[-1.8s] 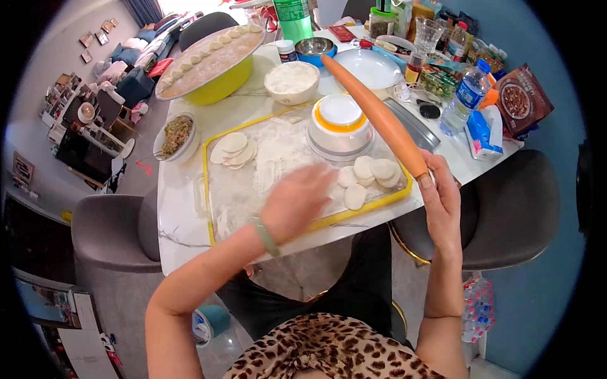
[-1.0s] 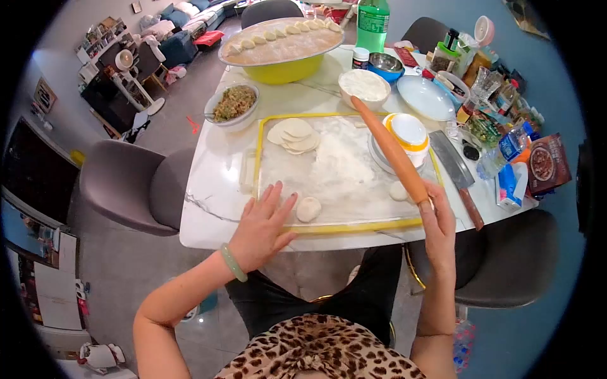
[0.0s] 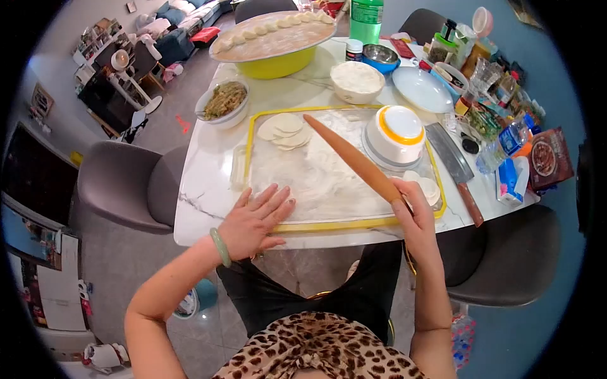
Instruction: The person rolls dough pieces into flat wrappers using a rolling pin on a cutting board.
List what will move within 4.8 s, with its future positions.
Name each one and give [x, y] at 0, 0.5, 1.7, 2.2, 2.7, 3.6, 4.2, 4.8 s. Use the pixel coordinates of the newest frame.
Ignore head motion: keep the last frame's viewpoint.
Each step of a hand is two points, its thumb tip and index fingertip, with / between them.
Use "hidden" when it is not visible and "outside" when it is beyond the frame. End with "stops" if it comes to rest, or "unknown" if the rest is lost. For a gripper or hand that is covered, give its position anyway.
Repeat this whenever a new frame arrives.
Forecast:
wooden rolling pin: [361, 165] [285, 191] [281, 202] [277, 211] [277, 184] [283, 195] [282, 209] [321, 163]
left hand: [274, 228]/[284, 186] [246, 214]/[236, 173] [245, 232]/[236, 187] [246, 247]/[239, 202] [247, 206]/[233, 163] [250, 226]/[235, 178] [253, 251]/[243, 206] [282, 221]/[287, 176]
right hand: [387, 189]/[383, 168] [307, 182]/[292, 165] [311, 202]/[293, 175] [304, 209]/[285, 185] [297, 177]/[282, 157] [308, 191]/[292, 165] [311, 208]/[293, 186] [346, 167]/[338, 144]

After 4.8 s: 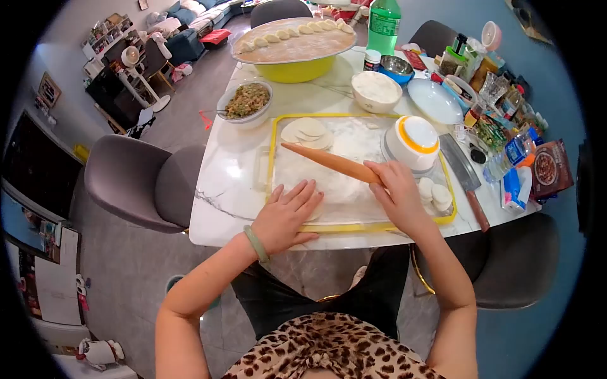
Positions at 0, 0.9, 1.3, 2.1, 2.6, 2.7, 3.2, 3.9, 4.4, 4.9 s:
wooden rolling pin: [345, 167] [342, 190] [343, 191] [343, 191] [343, 191] [343, 191] [343, 191] [343, 192] [277, 125] [284, 151]
round white dough piece: [314, 210] [273, 223] [279, 229] [286, 238] [277, 210] [270, 177] [306, 126] stops
round white dough piece: hidden hidden hidden hidden hidden hidden hidden [424, 188] [352, 184] [339, 190]
left hand: [304, 222]/[310, 179] [257, 201]/[271, 194] [265, 206]/[281, 199] [274, 208]/[280, 212] [259, 184]/[270, 187] [255, 151]/[263, 148] [299, 138]/[298, 103] [314, 183]/[324, 159] [241, 139]/[237, 119] [245, 165]/[243, 144]
right hand: [368, 171]/[362, 149] [354, 189]/[352, 169] [323, 200]/[319, 187] [288, 219]/[288, 212] [337, 244]/[334, 246] [333, 257]/[332, 257] [371, 256]/[363, 252] [424, 172]/[425, 165] [347, 171]/[344, 162] [289, 197]/[285, 159]

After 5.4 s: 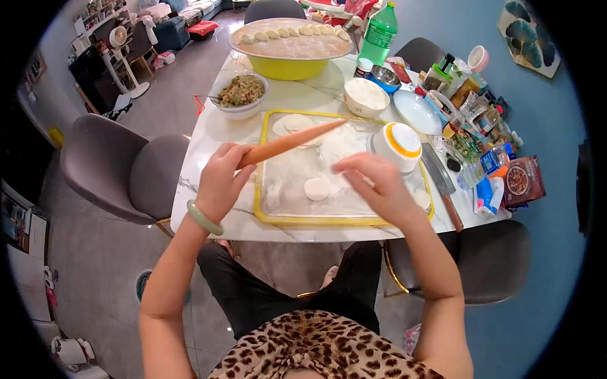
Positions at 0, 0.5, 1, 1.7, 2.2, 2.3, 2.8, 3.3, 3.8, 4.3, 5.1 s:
wooden rolling pin: [277, 147] [318, 183] [309, 183] [309, 188] [313, 184] [316, 206] [314, 206] [311, 183] [316, 184] [317, 201] [319, 177]
left hand: [242, 153]/[242, 135] [284, 173]/[295, 156] [285, 186]/[286, 141] [285, 200]/[288, 154] [287, 189]/[288, 142] [283, 222]/[290, 172] unknown
right hand: [336, 174]/[326, 151] [342, 182]/[340, 164] [330, 184]/[325, 151] [328, 191]/[324, 161] [333, 182]/[328, 153] [340, 214]/[331, 183] [338, 213]/[328, 184] [333, 183]/[325, 158] [336, 183]/[330, 158] [346, 202]/[337, 176] [340, 171]/[328, 155]

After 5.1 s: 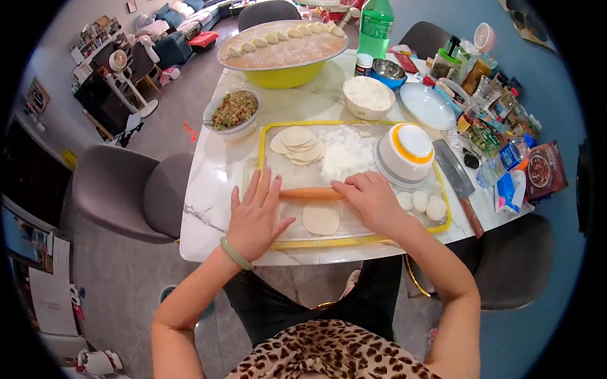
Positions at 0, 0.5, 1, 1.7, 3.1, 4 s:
wooden rolling pin: [322, 193] [374, 183] [393, 184] [475, 195] [394, 199] [322, 196]
round white dough piece: [322, 218] [333, 233] [278, 205] [286, 163] stops
left hand: [279, 207]/[268, 162] [319, 236]/[327, 200] [259, 175]/[270, 171] [382, 192]/[392, 170] [334, 222]/[312, 179] [262, 217]/[249, 177]
right hand: [343, 186]/[328, 171] [391, 189]/[389, 168] [410, 205]/[405, 183] [473, 225]/[474, 205] [406, 228]/[404, 204] [339, 192]/[331, 173]

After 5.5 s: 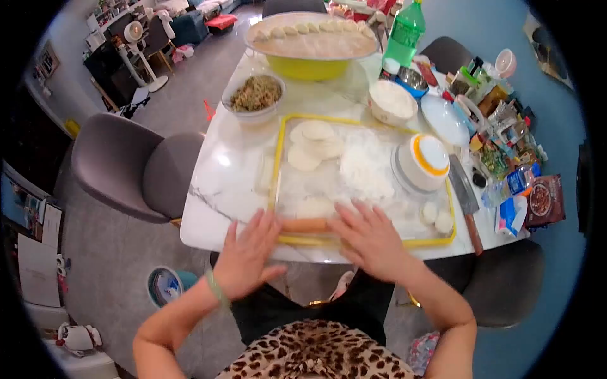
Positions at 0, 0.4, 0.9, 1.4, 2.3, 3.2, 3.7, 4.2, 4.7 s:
wooden rolling pin: [305, 225] [304, 221] [311, 199] [313, 227] [313, 232] [406, 184] [489, 207] [473, 206] [383, 192]
round white dough piece: [314, 208] [314, 208] [314, 208] [314, 208] [314, 208] [289, 190] [307, 147] stops
round white dough piece: [430, 212] [430, 212] [430, 212] [430, 212] [430, 212] [432, 218] [434, 222] [380, 220] hidden
left hand: [271, 255]/[268, 206] [273, 246]/[268, 200] [275, 209]/[268, 163] [270, 262]/[270, 211] [276, 269]/[273, 222] [277, 157]/[285, 155] [417, 212]/[431, 192] [350, 210]/[363, 194] [338, 223]/[344, 187]
right hand: [337, 235]/[325, 206] [334, 237]/[323, 206] [336, 198]/[330, 168] [341, 238]/[334, 207] [344, 232]/[332, 209] [420, 208]/[421, 184] [480, 238]/[483, 221] [468, 238]/[470, 221] [397, 216]/[396, 193]

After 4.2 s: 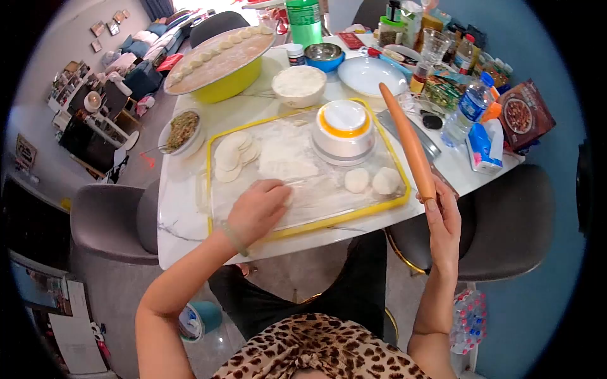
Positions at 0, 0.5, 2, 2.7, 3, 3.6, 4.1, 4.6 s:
wooden rolling pin: [413, 147] [291, 168] [257, 216] [263, 216] [262, 204] [258, 202] [259, 195] [264, 220]
round white dough piece: [287, 196] hidden [229, 206] stops
left hand: [273, 195]/[281, 177] [269, 210]/[262, 177] [233, 235]/[224, 196] [238, 244]/[228, 203] [237, 219]/[224, 181] [237, 213]/[227, 176] [233, 204]/[223, 168] [242, 255]/[234, 209]
right hand: [418, 186]/[418, 165] [311, 187]/[305, 165] [287, 209]/[269, 191] [290, 211]/[272, 188] [284, 198]/[269, 173] [276, 199]/[262, 172] [279, 188]/[266, 158] [291, 215]/[272, 188]

